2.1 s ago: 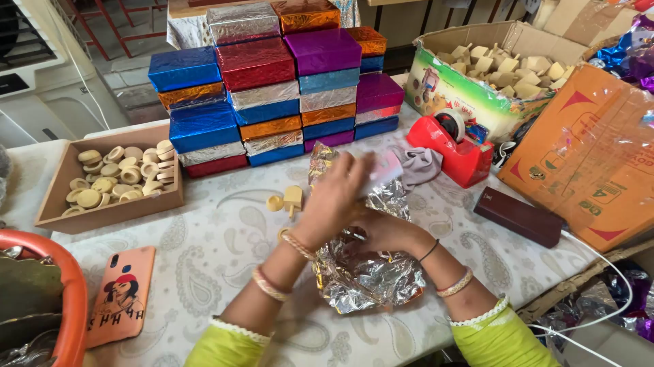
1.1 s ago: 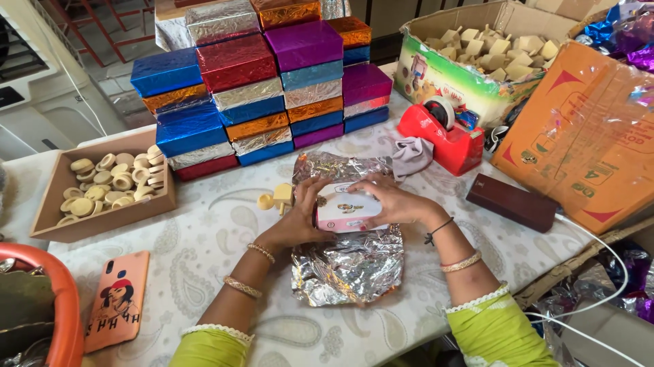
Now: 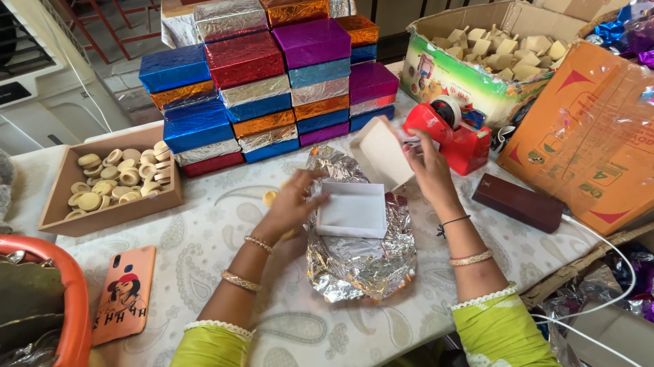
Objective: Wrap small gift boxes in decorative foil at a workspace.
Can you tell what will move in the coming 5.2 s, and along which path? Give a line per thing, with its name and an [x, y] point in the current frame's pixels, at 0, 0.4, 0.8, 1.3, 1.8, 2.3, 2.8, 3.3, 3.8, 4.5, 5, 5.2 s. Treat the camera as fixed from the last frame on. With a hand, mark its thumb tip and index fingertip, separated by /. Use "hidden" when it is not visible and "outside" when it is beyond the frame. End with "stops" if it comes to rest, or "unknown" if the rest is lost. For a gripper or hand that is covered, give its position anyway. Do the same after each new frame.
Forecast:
white and pink printed box lid: [383, 153] [386, 152] [388, 152] [400, 157] [395, 159] stops
wooden block with peg: [292, 189] [294, 188] [302, 192] [295, 184] [346, 214] [338, 205] stops
wooden block with peg: hidden hidden hidden hidden hidden hidden [313, 166] [290, 166] [344, 184] [381, 220] stops
left hand: [334, 205]/[328, 172] [302, 198]/[294, 175] [298, 185]/[293, 176] [306, 193]/[296, 179] [341, 213]/[351, 202] [335, 210]/[348, 203] [311, 192]/[316, 162] [298, 180]/[290, 157] [354, 189]/[343, 167] [384, 213]/[384, 206] [339, 184]/[340, 174] [284, 193]/[278, 175]
right hand: [404, 147]/[412, 131] [418, 151]/[424, 131] [420, 150]/[427, 136] [424, 160]/[429, 143] [417, 163]/[423, 145] stops

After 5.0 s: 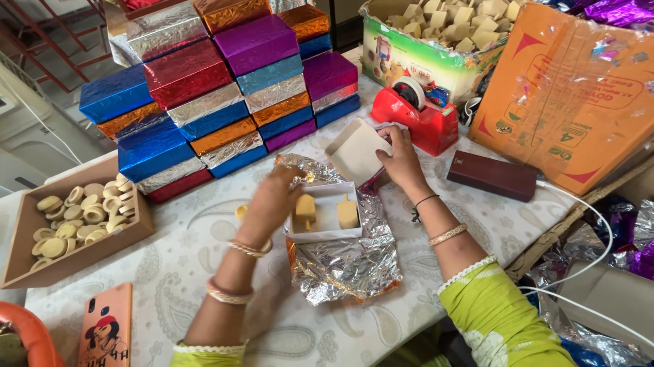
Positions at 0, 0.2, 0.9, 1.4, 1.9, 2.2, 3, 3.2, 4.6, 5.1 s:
white and pink printed box lid: [358, 153] [358, 153] [357, 153] [357, 152] [357, 152] [357, 152] [356, 152] [356, 151] [364, 135] [323, 200]
round wooden disc: [242, 211] [242, 211] [327, 198] [328, 197] [330, 197] [329, 199] [326, 205] [326, 205] [326, 205] hidden
left hand: [302, 185]/[303, 175] [251, 202]/[243, 185] [334, 206]/[327, 190] [333, 209]/[334, 194] [330, 198]/[329, 190] [331, 199]/[332, 193] [319, 205]/[321, 203] [282, 222]/[273, 210] [302, 193]/[301, 191] [287, 180]/[287, 181]
right hand: [378, 153]/[383, 133] [378, 153]/[383, 133] [378, 155]/[383, 135] [378, 154]/[382, 134] [377, 154]/[381, 134] [377, 154]/[382, 135] [377, 154]/[382, 134] [376, 155]/[381, 134] [385, 136]/[389, 116] [343, 239]/[332, 214]

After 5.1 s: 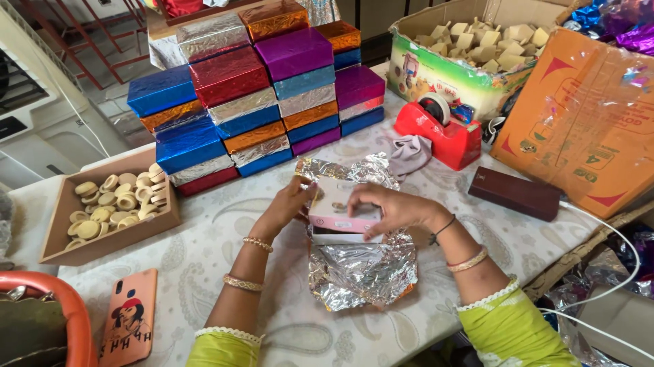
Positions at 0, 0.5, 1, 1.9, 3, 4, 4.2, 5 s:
white and pink printed box lid: [344, 204] [347, 208] [348, 208] [347, 215] [362, 195] [357, 196] stops
white box base: [345, 228] [345, 228] [347, 227] [346, 228] [360, 208] [355, 209] hidden hidden
orange and silver foil sheet: [359, 234] [359, 234] [359, 234] [359, 234] [339, 214] [341, 216] [343, 219] [344, 230]
left hand: [310, 183]/[310, 184] [320, 201]/[309, 193] [324, 241]/[319, 191] [320, 246]/[331, 200] [291, 250]/[299, 205] [300, 214]/[295, 185] [299, 215]/[292, 182] [293, 215]/[293, 192]
right hand: [363, 242]/[353, 218] [359, 202]/[358, 187] [383, 244]/[350, 201] [390, 249]/[347, 211] [375, 191]/[379, 171] [368, 194]/[365, 169] [339, 225]/[331, 199] [341, 224]/[328, 199]

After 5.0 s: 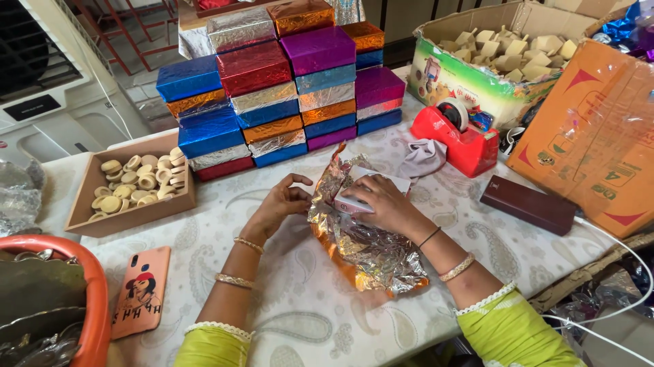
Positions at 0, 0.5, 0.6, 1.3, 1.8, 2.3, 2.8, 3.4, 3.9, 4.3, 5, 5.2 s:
left hand: [309, 207]/[310, 185] [348, 216]/[345, 193] [347, 215]/[344, 192] [345, 207]/[342, 191] [345, 207]/[341, 195] [350, 212]/[350, 192] [353, 220]/[353, 200] [353, 209]/[346, 202] [350, 212]/[344, 207] [346, 211]/[343, 199] [349, 213]/[347, 204] [346, 211]/[348, 204]
right hand: [356, 220]/[345, 195] [351, 203]/[361, 201] [354, 201]/[356, 198] [355, 203]/[356, 200] [353, 199]/[355, 196] [357, 199]/[358, 197] [359, 198]/[358, 196] [356, 198]/[359, 198] [358, 196]/[359, 193] [351, 195]/[360, 199] [359, 198]/[365, 197] [358, 197]/[364, 196]

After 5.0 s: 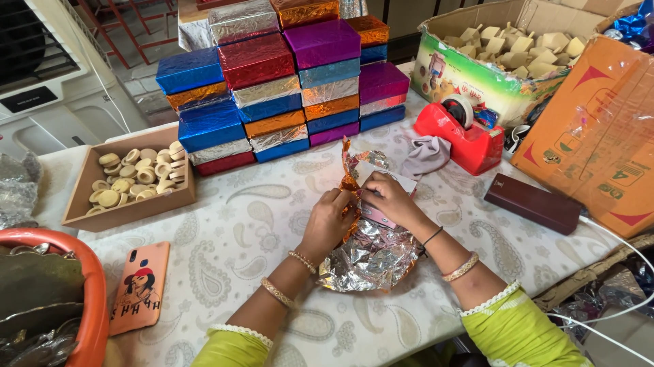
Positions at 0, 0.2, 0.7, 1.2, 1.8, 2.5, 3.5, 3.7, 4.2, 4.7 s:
orange and silver foil sheet: [367, 225] [367, 225] [368, 225] [367, 224] [354, 207] [348, 221] [352, 225] stops
left hand: [353, 211]/[351, 202] [349, 209]/[352, 202] [354, 207]/[351, 203] [356, 212]/[355, 202] [320, 196]/[308, 181] [303, 202]/[300, 204] [312, 203]/[314, 193] [310, 205]/[303, 199] stops
right hand: [362, 196]/[368, 195] [361, 195]/[368, 194] [362, 196]/[368, 196] [362, 196]/[366, 197] [360, 188]/[356, 193] stops

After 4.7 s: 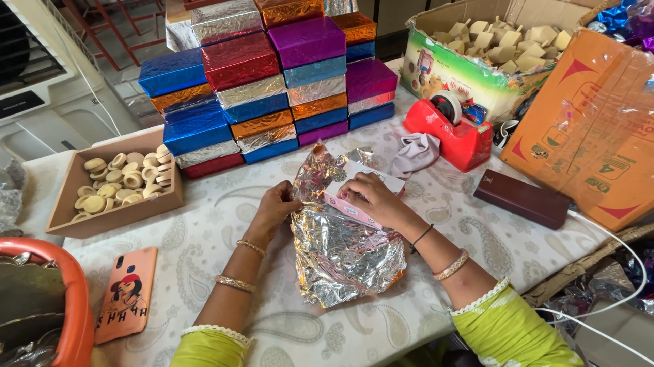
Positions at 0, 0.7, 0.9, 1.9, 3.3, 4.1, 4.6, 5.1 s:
orange and silver foil sheet: [344, 226] [341, 227] [347, 225] [354, 225] [359, 221] [355, 218] stops
left hand: [302, 205]/[298, 199] [302, 205]/[297, 200] [303, 206]/[298, 201] [304, 203]/[297, 195] [329, 202]/[321, 185] [322, 196]/[320, 189] stops
right hand: [344, 200]/[345, 195] [344, 200]/[343, 196] [344, 200]/[343, 196] [344, 202]/[344, 194] [330, 193]/[329, 192] [336, 189]/[337, 172] [333, 190]/[332, 174] [325, 188]/[326, 177]

